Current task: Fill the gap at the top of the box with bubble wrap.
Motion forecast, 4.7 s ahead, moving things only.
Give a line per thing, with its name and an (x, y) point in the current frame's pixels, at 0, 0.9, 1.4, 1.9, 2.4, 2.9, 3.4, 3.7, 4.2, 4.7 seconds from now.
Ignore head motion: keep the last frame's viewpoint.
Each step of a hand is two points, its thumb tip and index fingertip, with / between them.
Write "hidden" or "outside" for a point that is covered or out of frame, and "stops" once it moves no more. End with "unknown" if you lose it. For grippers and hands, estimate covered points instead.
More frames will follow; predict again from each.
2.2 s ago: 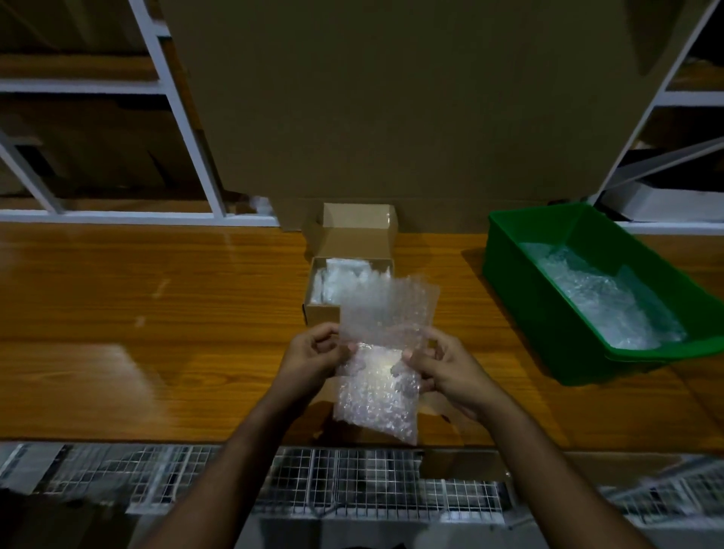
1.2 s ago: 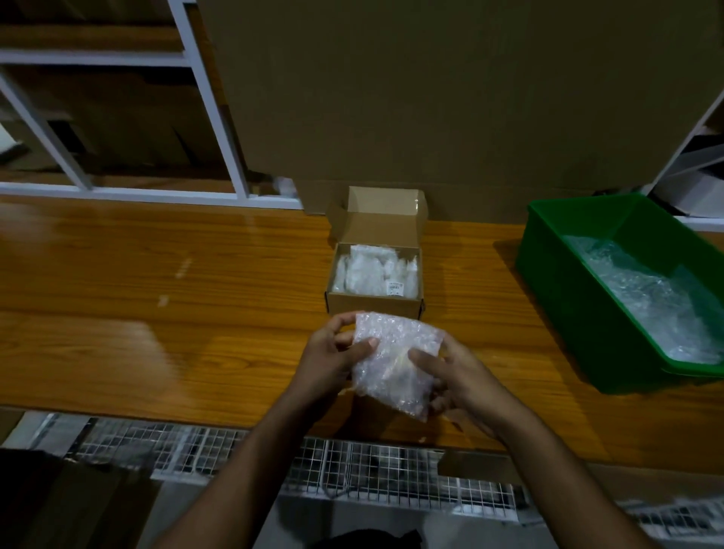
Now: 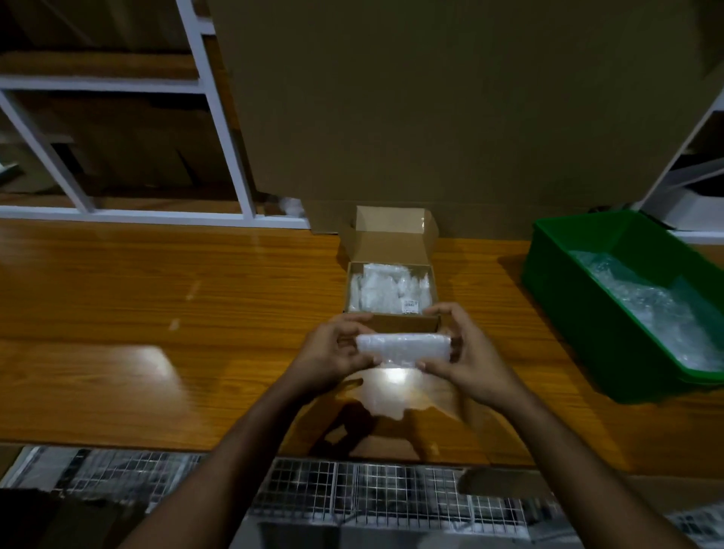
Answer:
small bubble wrap sheet: (403, 350) (391, 308) (392, 309) (391, 308) (391, 309) (389, 311) (387, 310) (389, 311) (389, 310) (394, 308)
left hand: (381, 359)/(379, 337) (384, 310)/(379, 303) (378, 301)/(377, 305) (366, 313)/(372, 306) (370, 324)/(370, 310) (374, 322)/(374, 315) (384, 326)/(375, 315) (384, 331)/(376, 321) (378, 317)/(371, 312) (380, 329)/(372, 259)
right hand: (417, 362)/(420, 320) (412, 322)/(403, 309) (407, 310)/(405, 307) (415, 316)/(405, 302) (420, 328)/(404, 314) (405, 329)/(402, 323) (399, 332)/(394, 310) (402, 332)/(395, 313) (407, 326)/(399, 321) (394, 326)/(403, 260)

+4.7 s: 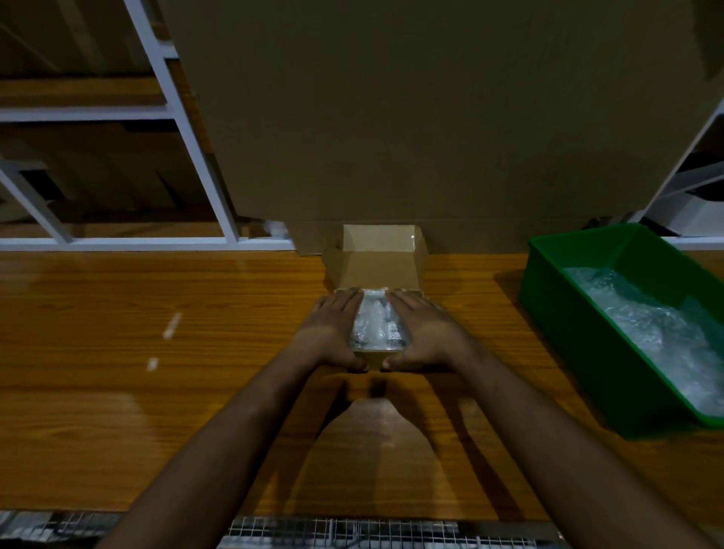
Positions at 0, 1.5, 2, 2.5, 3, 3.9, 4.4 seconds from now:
left hand: (368, 365)/(358, 288) (375, 369)/(376, 312) (378, 362)/(379, 335) (390, 363)/(385, 343) (373, 316)/(363, 295) (354, 329)/(345, 304) (464, 351)/(458, 317)
right hand: (382, 364)/(390, 288) (401, 328)/(395, 301) (377, 326)/(378, 310) (383, 318)/(375, 298) (368, 320)/(372, 301) (406, 327)/(411, 316) (606, 334)/(602, 322)

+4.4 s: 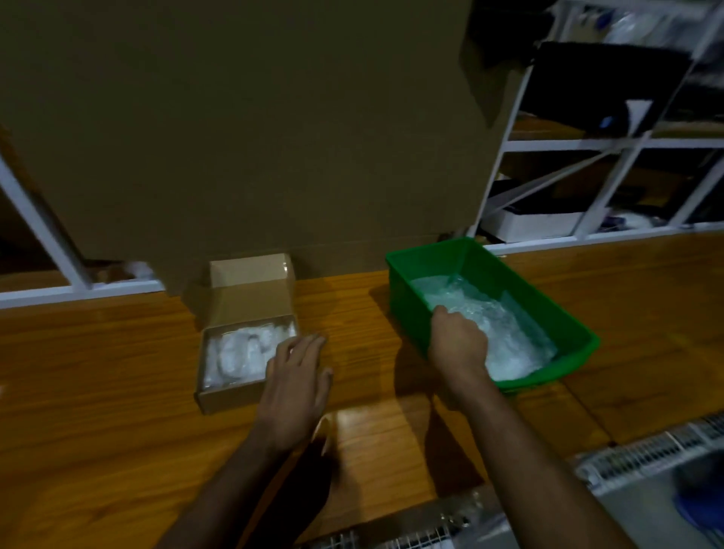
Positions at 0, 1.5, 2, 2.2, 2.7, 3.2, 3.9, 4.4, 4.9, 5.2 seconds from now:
wide bubble wrap sheet: (496, 331) (256, 420) (244, 459) (244, 464) (251, 443) (265, 437) (279, 440) (283, 433) (293, 444) (283, 451)
left hand: (330, 364)/(325, 334) (220, 417)/(256, 420) (185, 433)/(195, 431) (190, 438)/(203, 437) (187, 428)/(201, 430) (194, 438)/(202, 408) (166, 415)/(220, 412) (222, 453)/(209, 420) (228, 453)/(229, 472) (218, 460)/(223, 451)
right hand: (445, 327)/(443, 318) (271, 448)/(285, 453) (270, 451)/(259, 457) (246, 455)/(239, 448) (272, 443)/(258, 456) (293, 436)/(279, 412) (320, 411)/(315, 429) (336, 396)/(323, 394) (319, 419)/(313, 416) (309, 451)/(305, 434)

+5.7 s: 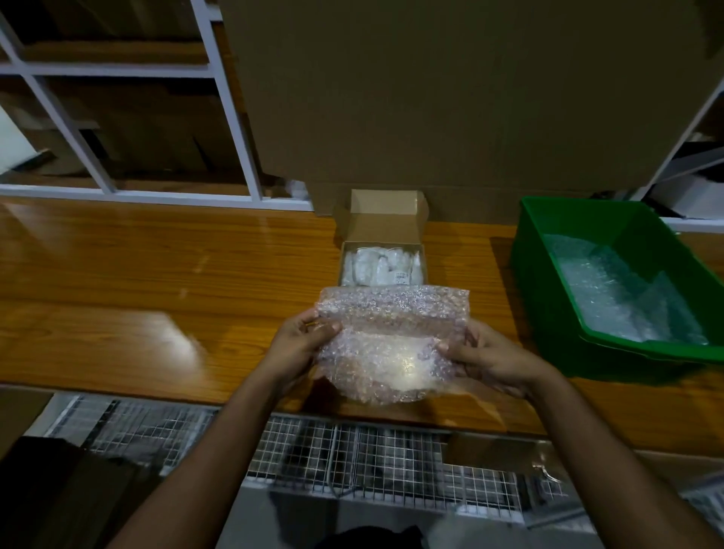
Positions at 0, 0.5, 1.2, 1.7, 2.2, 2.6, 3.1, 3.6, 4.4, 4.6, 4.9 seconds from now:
wide bubble wrap sheet: (391, 342) (399, 343) (408, 342) (413, 326) (400, 319) (391, 306) (394, 264) (391, 266) (388, 267) (385, 265) (386, 255)
left hand: (340, 330)/(343, 319) (325, 334)/(327, 341) (358, 339)/(370, 343) (375, 342)/(389, 345) (351, 291)/(357, 291) (352, 273)/(356, 279) (342, 252)/(328, 244) (363, 258)/(363, 255) (353, 270)/(351, 257) (353, 266)/(355, 262) (368, 262)/(365, 259)
right hand: (438, 349)/(429, 329) (477, 354)/(448, 344) (473, 335)/(445, 342) (439, 326)/(448, 326) (478, 327)/(456, 325) (404, 314)/(404, 312) (419, 261)/(418, 260) (412, 263)/(414, 261) (418, 266)/(413, 257) (408, 264)/(406, 264) (393, 269)/(401, 268)

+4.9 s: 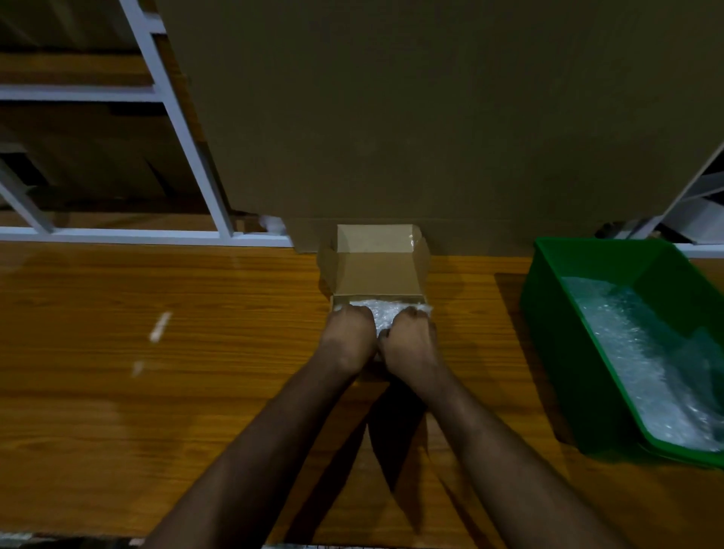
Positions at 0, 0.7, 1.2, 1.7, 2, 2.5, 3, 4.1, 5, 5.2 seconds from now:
wide bubble wrap sheet: (384, 316) (375, 330) (377, 330) (378, 331) (377, 332) (376, 333) (375, 334) (373, 330) (370, 333) (372, 336)
left hand: (363, 327)/(359, 321) (345, 330)/(347, 325) (347, 332)/(339, 314) (347, 343)/(333, 321) (347, 345)/(333, 321) (342, 342)/(332, 316) (345, 336)/(333, 328) (348, 348)/(333, 323) (344, 349)/(338, 323) (338, 347)/(333, 328)
right hand: (393, 333)/(402, 329) (408, 326)/(410, 318) (419, 336)/(421, 311) (424, 330)/(424, 301) (415, 342)/(416, 325) (414, 330)/(423, 311) (422, 308)/(428, 306) (418, 350)/(420, 329) (416, 346)/(420, 323) (422, 335)/(424, 320)

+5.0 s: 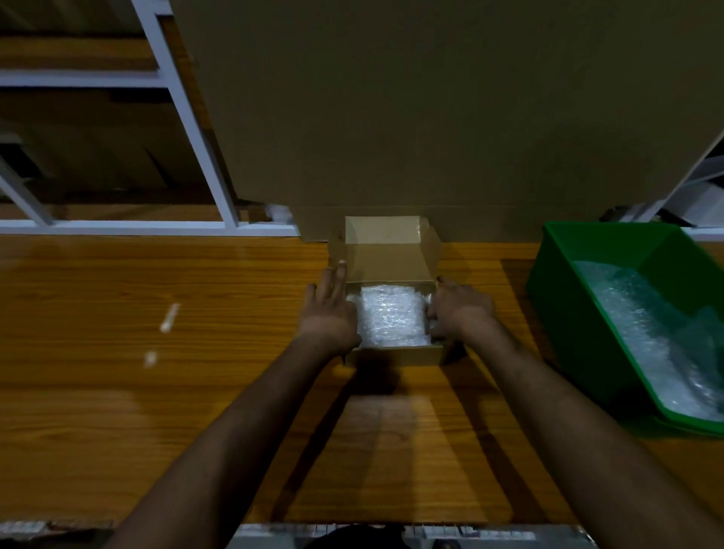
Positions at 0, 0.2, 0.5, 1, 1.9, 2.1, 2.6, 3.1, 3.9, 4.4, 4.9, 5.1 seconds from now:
wide bubble wrap sheet: (391, 317) (394, 319) (395, 320) (397, 320) (387, 335) stops
long bubble wrap sheet: (639, 336) (639, 336) (639, 336) (639, 336) (639, 336) (648, 347) (720, 331) (476, 349) (421, 526) (445, 498) (419, 513) (408, 508)
left hand: (358, 336)/(350, 310) (352, 333)/(347, 315) (353, 324)/(347, 312) (351, 317)/(348, 308) (395, 307)/(397, 299) (416, 317)/(417, 308) (487, 317)/(481, 302) (442, 354)/(444, 329) (377, 394)/(388, 380) (379, 431)/(384, 423) (353, 396)/(381, 401) (355, 396)/(361, 373)
right hand: (430, 331)/(432, 310) (435, 321)/(436, 306) (430, 332)/(432, 311) (435, 324)/(435, 312) (631, 339)/(644, 330) (621, 356)/(633, 337) (673, 268)/(677, 242) (515, 380)/(532, 324) (459, 418)/(448, 369) (485, 430)/(508, 465) (485, 454)/(460, 456) (499, 468)/(469, 494)

